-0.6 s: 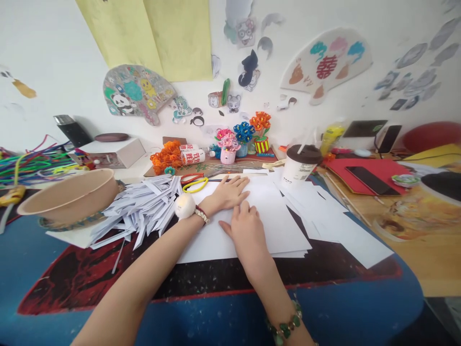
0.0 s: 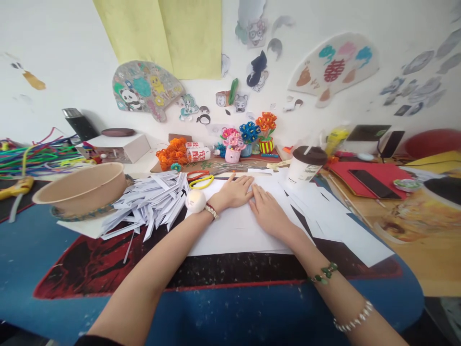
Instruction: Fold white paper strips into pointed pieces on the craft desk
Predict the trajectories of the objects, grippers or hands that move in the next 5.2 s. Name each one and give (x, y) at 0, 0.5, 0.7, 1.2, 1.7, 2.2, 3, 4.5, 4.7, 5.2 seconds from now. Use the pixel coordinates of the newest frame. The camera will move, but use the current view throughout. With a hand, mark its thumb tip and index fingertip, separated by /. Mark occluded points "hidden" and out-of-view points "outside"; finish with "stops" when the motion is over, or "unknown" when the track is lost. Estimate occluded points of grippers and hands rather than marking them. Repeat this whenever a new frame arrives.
left hand: (254, 190)/(255, 180) (241, 202)/(248, 189) (232, 208)/(242, 195) (206, 221)/(222, 212) (174, 242)/(196, 233) (179, 243)/(196, 232) (179, 241)/(187, 238) (179, 264)/(195, 252) stops
right hand: (251, 200)/(252, 186) (252, 202)/(253, 188) (253, 202)/(253, 189) (252, 203)/(253, 189) (252, 203)/(253, 189) (253, 201)/(252, 186) (179, 204)/(173, 198) (209, 256)/(192, 253) (210, 252)/(197, 251) (222, 232)/(209, 233)

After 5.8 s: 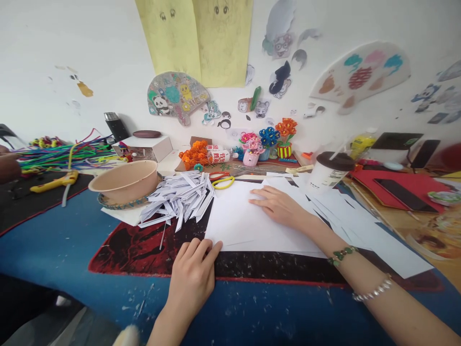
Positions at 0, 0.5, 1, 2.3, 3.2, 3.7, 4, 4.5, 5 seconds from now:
white paper sheet: (252, 213) (253, 212) (252, 211) (270, 207) (307, 165) (271, 217) (270, 206) (270, 195) (270, 194)
left hand: (209, 253)/(223, 245) (209, 253)/(222, 245) (208, 253)/(222, 244) (270, 188)/(260, 186) (270, 164)/(270, 163) (232, 224)/(250, 215) (225, 216)/(245, 216) (239, 210)/(230, 219) (248, 204)/(264, 203)
right hand: (263, 204)/(249, 204) (272, 191)/(257, 190) (273, 186)/(261, 183) (284, 172)/(277, 155) (325, 163)/(319, 153) (307, 231)/(288, 223) (305, 231)/(293, 229) (293, 202)/(303, 215) (284, 197)/(297, 207)

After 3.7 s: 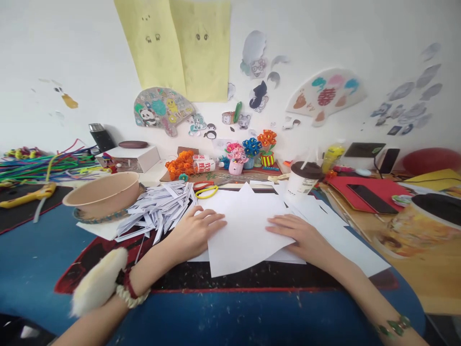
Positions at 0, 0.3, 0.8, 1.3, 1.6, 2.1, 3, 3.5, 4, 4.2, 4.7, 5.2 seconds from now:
white paper sheet: (246, 226) (245, 216) (245, 208) (247, 206) (252, 205) (245, 207) (245, 212) stops
left hand: (211, 234)/(228, 225) (205, 226)/(224, 226) (218, 220)/(210, 229) (226, 214)/(242, 212) (229, 216)/(242, 212) (223, 214)/(237, 211) (221, 225)/(235, 220) (216, 230)/(229, 221) stops
right hand: (283, 238)/(266, 230) (281, 238)/(270, 237) (268, 210)/(279, 222) (263, 205)/(275, 214) (277, 202)/(270, 191) (250, 243)/(244, 221) (249, 243)/(240, 224) (249, 243)/(240, 225) unknown

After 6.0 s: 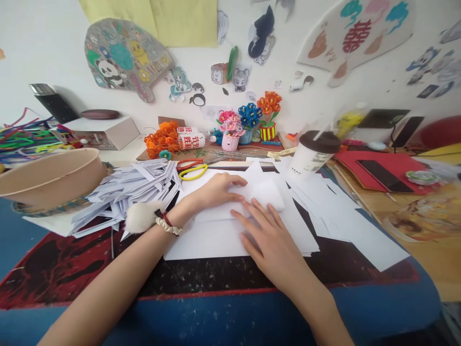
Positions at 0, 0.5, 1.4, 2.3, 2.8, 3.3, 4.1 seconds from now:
right hand: (243, 234)/(231, 213) (248, 231)/(239, 213) (247, 233)/(238, 214) (286, 226)/(281, 210) (278, 234)/(262, 214) (279, 235)/(264, 214) (275, 233)/(260, 212)

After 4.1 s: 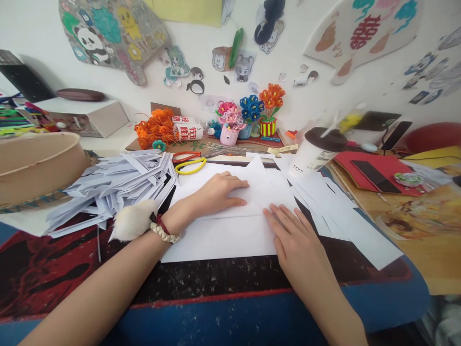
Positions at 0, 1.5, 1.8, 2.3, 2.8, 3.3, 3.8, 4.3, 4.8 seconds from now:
left hand: (245, 203)/(250, 187) (238, 202)/(249, 187) (237, 201)/(249, 187) (236, 200)/(248, 186) (237, 201)/(244, 184) (235, 197)/(243, 183) stops
right hand: (279, 232)/(263, 210) (258, 238)/(227, 217) (251, 239)/(219, 217) (254, 236)/(227, 216) (256, 233)/(235, 216) (252, 240)/(226, 222) (253, 236)/(230, 219) (259, 234)/(238, 217) (272, 229)/(250, 215)

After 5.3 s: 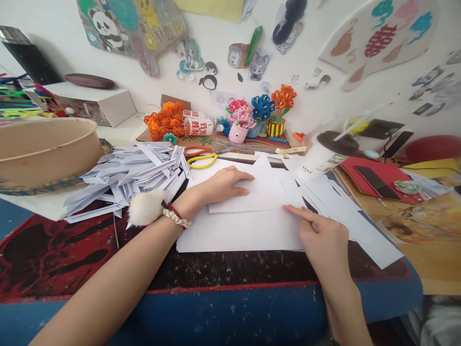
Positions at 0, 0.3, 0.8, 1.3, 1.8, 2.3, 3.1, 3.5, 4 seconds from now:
right hand: (308, 222)/(287, 208) (320, 223)/(300, 205) (251, 227)/(231, 208) (255, 232)/(234, 208) (252, 236)/(227, 209) (254, 238)/(232, 214) (252, 238)/(228, 212) (249, 238)/(223, 210) (246, 234)/(216, 208)

